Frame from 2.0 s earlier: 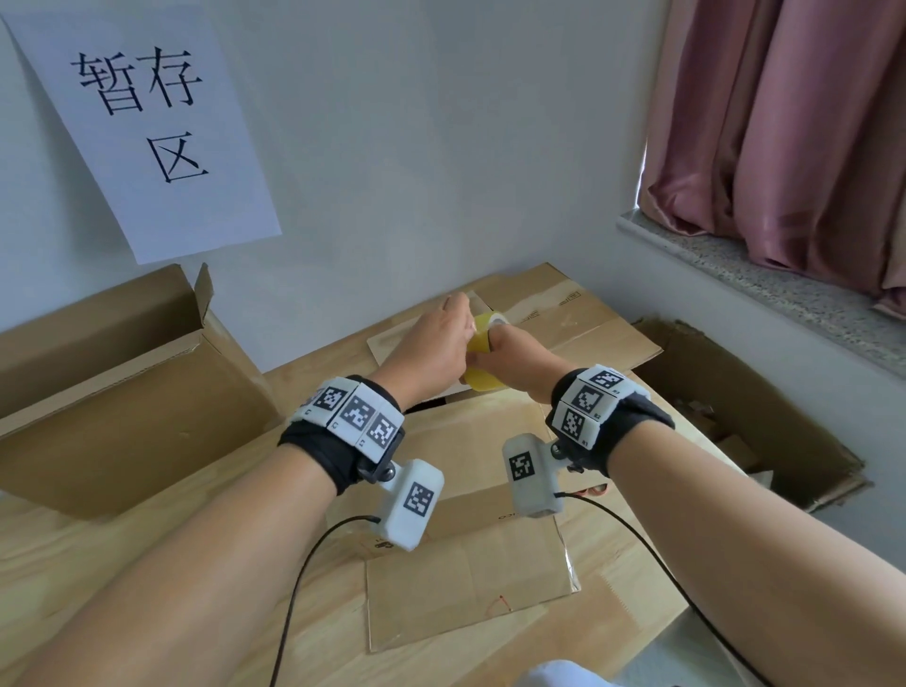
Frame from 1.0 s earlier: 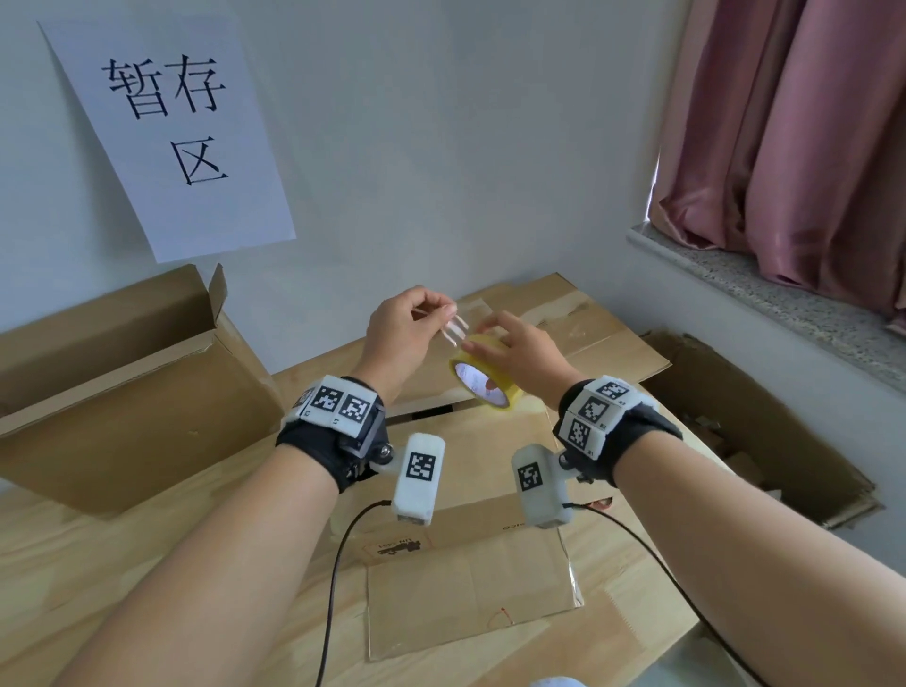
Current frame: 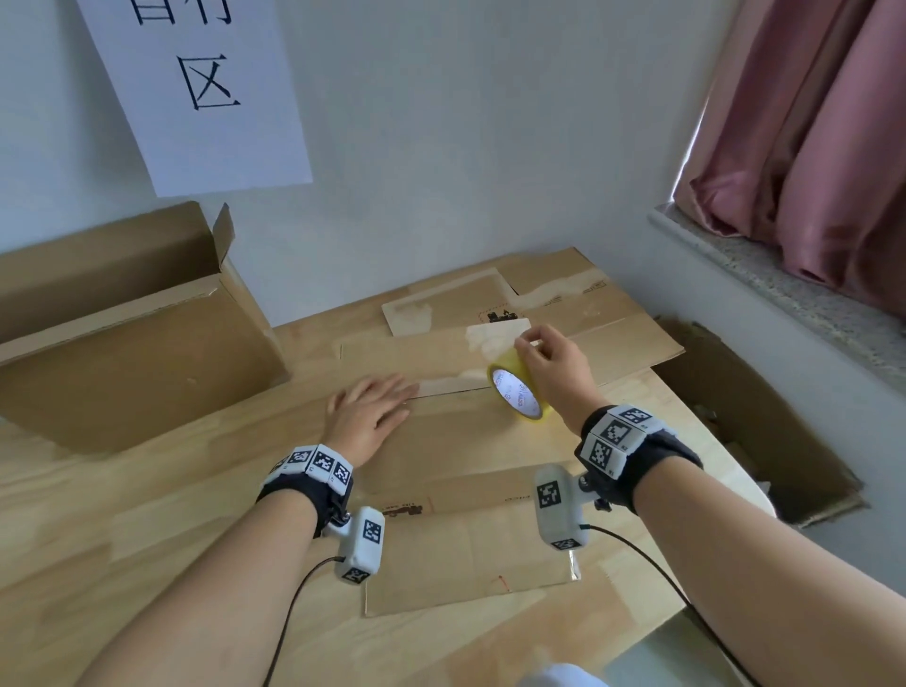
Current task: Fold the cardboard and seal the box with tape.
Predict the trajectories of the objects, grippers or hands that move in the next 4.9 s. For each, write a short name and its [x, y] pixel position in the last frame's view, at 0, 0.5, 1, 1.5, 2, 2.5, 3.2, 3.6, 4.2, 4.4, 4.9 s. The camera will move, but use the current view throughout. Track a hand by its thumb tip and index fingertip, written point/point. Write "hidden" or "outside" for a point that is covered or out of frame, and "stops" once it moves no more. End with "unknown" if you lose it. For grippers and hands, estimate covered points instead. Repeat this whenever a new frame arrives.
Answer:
yellow tape roll: [518, 387] [467, 381] [439, 378] [409, 390] [398, 392] [393, 394] [388, 391] [427, 387] [462, 381] stops
cardboard box with torn white patch: [450, 432] [431, 430] [434, 430] [431, 423] [432, 422] [432, 422] [437, 425] stops
left hand: [412, 410]/[419, 385] [395, 404]/[371, 363] [379, 400]/[366, 372] [344, 378]/[340, 365] [350, 336]/[350, 378] [349, 363]/[349, 372] [347, 381]/[350, 389] [346, 381]/[352, 391] [341, 383]/[348, 394] stops
right hand: [523, 339]/[517, 347] [458, 336]/[459, 347] [424, 336]/[425, 345] [383, 353]/[388, 362] [363, 363]/[374, 368] [357, 362]/[369, 365] [370, 350]/[401, 369] [383, 363]/[417, 370] [419, 355]/[448, 363] [414, 353]/[448, 365] [426, 349]/[443, 365]

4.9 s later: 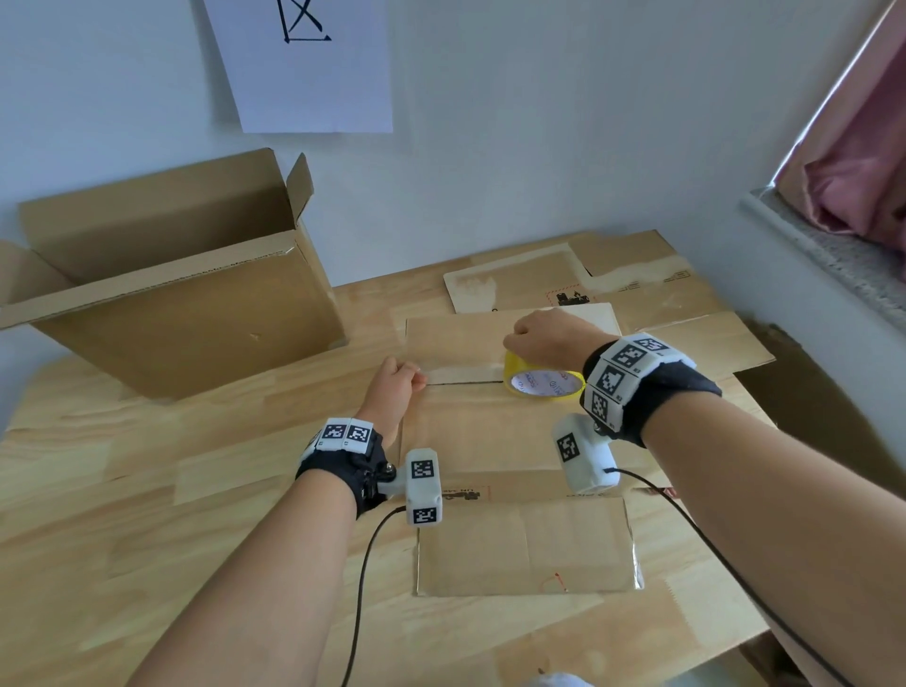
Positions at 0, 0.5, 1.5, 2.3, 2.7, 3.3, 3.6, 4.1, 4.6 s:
yellow tape roll: [544, 374] [533, 384] [509, 389] [516, 386] [511, 388] stops
left hand: [409, 368]/[415, 372] [403, 342]/[402, 361] [398, 365]/[393, 369] [396, 358]/[394, 368] [391, 346]/[391, 356] [391, 369]/[386, 380] [397, 375]/[398, 381] [405, 375]/[405, 386] [396, 393]/[396, 382]
right hand: [513, 337]/[531, 357] [510, 343]/[532, 369] [493, 341]/[514, 365] [505, 336]/[522, 362] stops

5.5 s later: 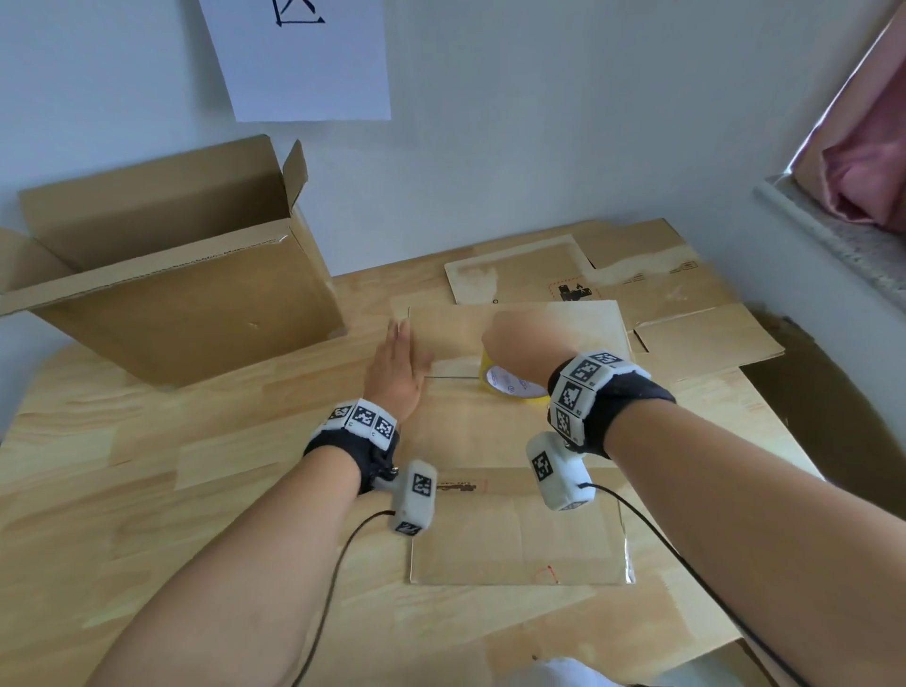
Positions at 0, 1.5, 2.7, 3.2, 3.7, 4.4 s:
yellow tape roll: [514, 377] [558, 366] [598, 376] [599, 375] [614, 372] [651, 374]
cardboard box with torn white patch: [517, 411] [524, 408] [530, 409] [530, 407] [532, 407] [545, 405]
left hand: [433, 353]/[404, 319] [467, 422]/[445, 343] [473, 421]/[461, 340] [518, 417]/[509, 337] [517, 413]/[508, 342] [521, 419]/[510, 343]
right hand: [499, 332]/[506, 347] [521, 330]/[543, 342] [572, 339]/[583, 341] [573, 335]/[583, 339] [573, 328]/[602, 356] [602, 336]/[651, 345]

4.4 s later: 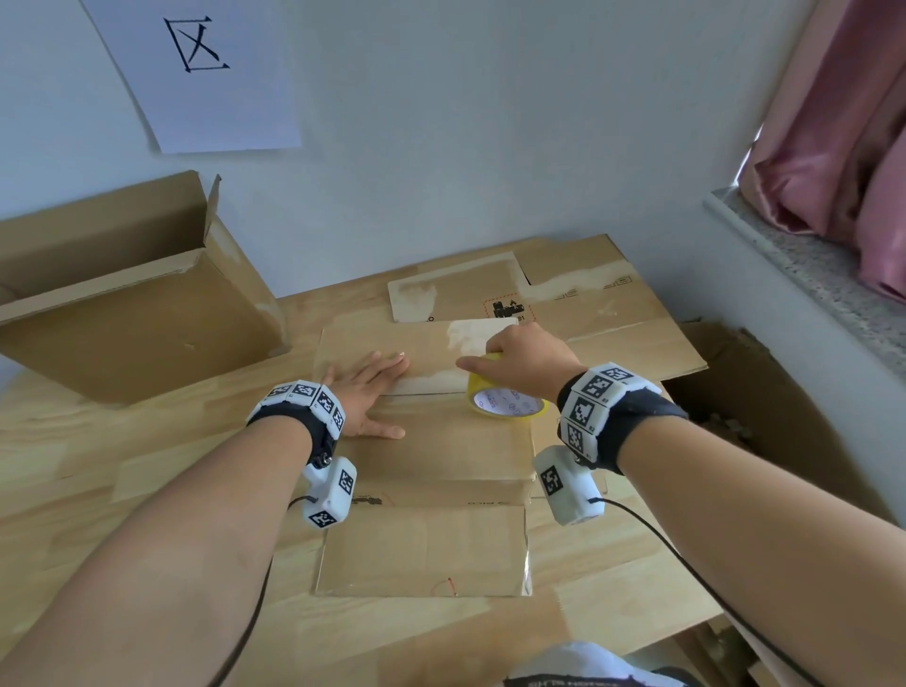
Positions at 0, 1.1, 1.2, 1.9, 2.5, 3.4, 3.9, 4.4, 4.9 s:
yellow tape roll: [505, 394] [562, 388] [563, 391] [567, 394] [565, 397] [544, 413] [523, 417] stops
cardboard box with torn white patch: [425, 424] [430, 420] [431, 421] [434, 418] [432, 418] [410, 413] [391, 409] stops
left hand: [404, 437]/[404, 364] [417, 437]/[408, 364] [418, 436]/[410, 364] [421, 436]/[412, 363] [418, 437]/[412, 363] [400, 405]/[399, 354] [373, 366]/[371, 334] [482, 398]/[485, 359] [502, 427]/[486, 362]
right hand: [461, 358]/[504, 367] [515, 361]/[544, 370] [515, 364]/[540, 378] [521, 360]/[547, 378] [522, 364]/[533, 379] [505, 371]/[517, 384] [489, 373]/[504, 391] [489, 371]/[506, 389] [502, 379]/[508, 380]

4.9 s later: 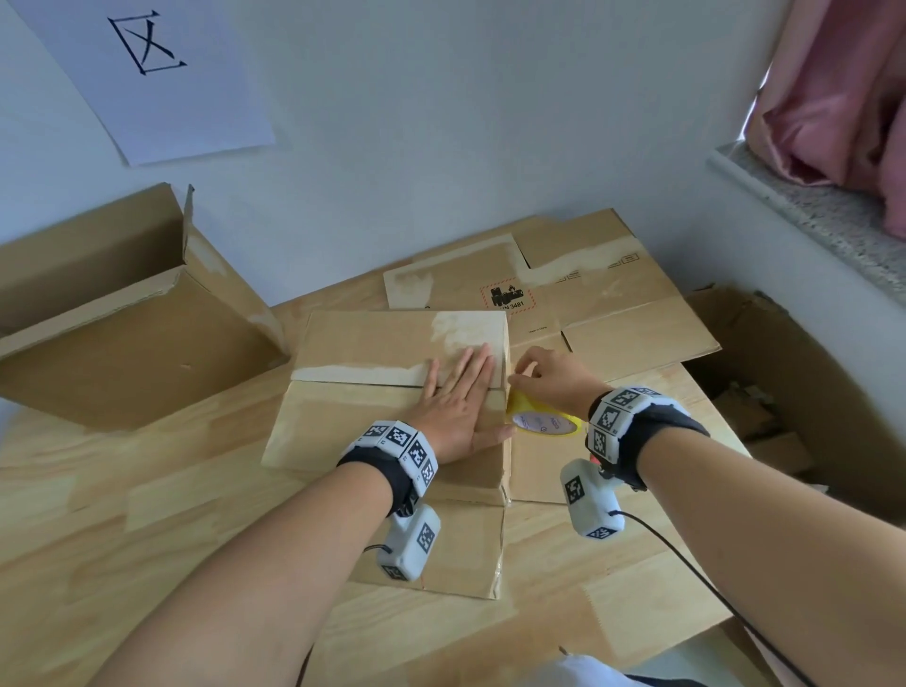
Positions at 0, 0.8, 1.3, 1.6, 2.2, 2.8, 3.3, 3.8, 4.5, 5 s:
yellow tape roll: [544, 415] [548, 423] [500, 438] [496, 439] [497, 428] stops
cardboard box with torn white patch: [394, 412] [394, 415] [377, 385] [374, 383] [377, 383] [373, 379] [372, 380] [377, 378] [403, 386] [420, 381]
red-handled scissors: hidden hidden hidden hidden hidden [597, 457] [587, 460] [596, 447] [553, 390] [475, 388]
left hand: [515, 428]/[492, 359] [517, 432]/[495, 359] [457, 429]/[463, 358] [467, 394]/[462, 355] [467, 392]/[463, 359] [467, 396]/[460, 357] [467, 399]/[459, 358] [469, 401]/[466, 358] [462, 453]/[483, 408] [425, 442]/[455, 406]
right hand: [511, 376]/[518, 376] [525, 397]/[520, 395] [477, 404]/[481, 399] [473, 401]/[478, 400] [497, 418]/[500, 424] [593, 468]/[611, 459] [593, 475]/[606, 466] [596, 460]/[603, 450] [561, 397]/[559, 386] [488, 390]/[487, 389]

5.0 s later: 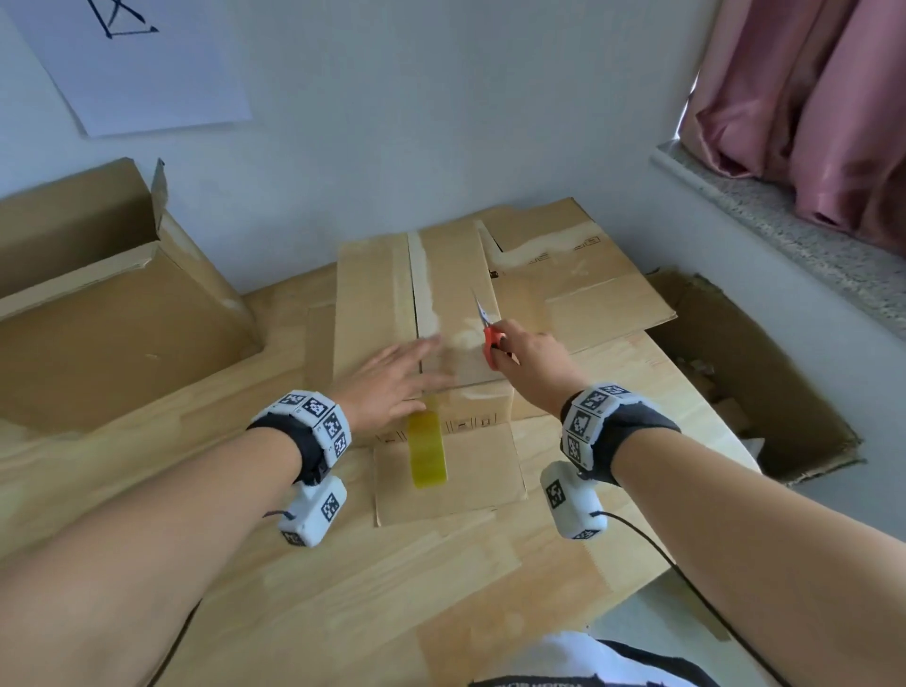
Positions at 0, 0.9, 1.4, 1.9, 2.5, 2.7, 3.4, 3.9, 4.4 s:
yellow tape roll: [426, 448] [426, 448] [426, 448] [434, 452] [435, 466] [435, 466] [428, 474] stops
red-handled scissors: [488, 333] [454, 354] [453, 360] [451, 386] [449, 382] [449, 382] [449, 376] [469, 357] [467, 436]
left hand: [428, 404]/[455, 368] [395, 401]/[392, 393] [396, 427]/[395, 431] [426, 427]/[414, 427] [426, 430]/[419, 433] [426, 435]/[428, 433] [432, 438]/[434, 434] stops
right hand: [490, 346]/[488, 347] [463, 364]/[469, 363] [462, 373]/[466, 371] [480, 384]/[462, 376] [472, 380]/[458, 373] [465, 379]/[457, 371] [466, 380]/[459, 365] [469, 377]/[462, 365] [453, 456]/[501, 449]

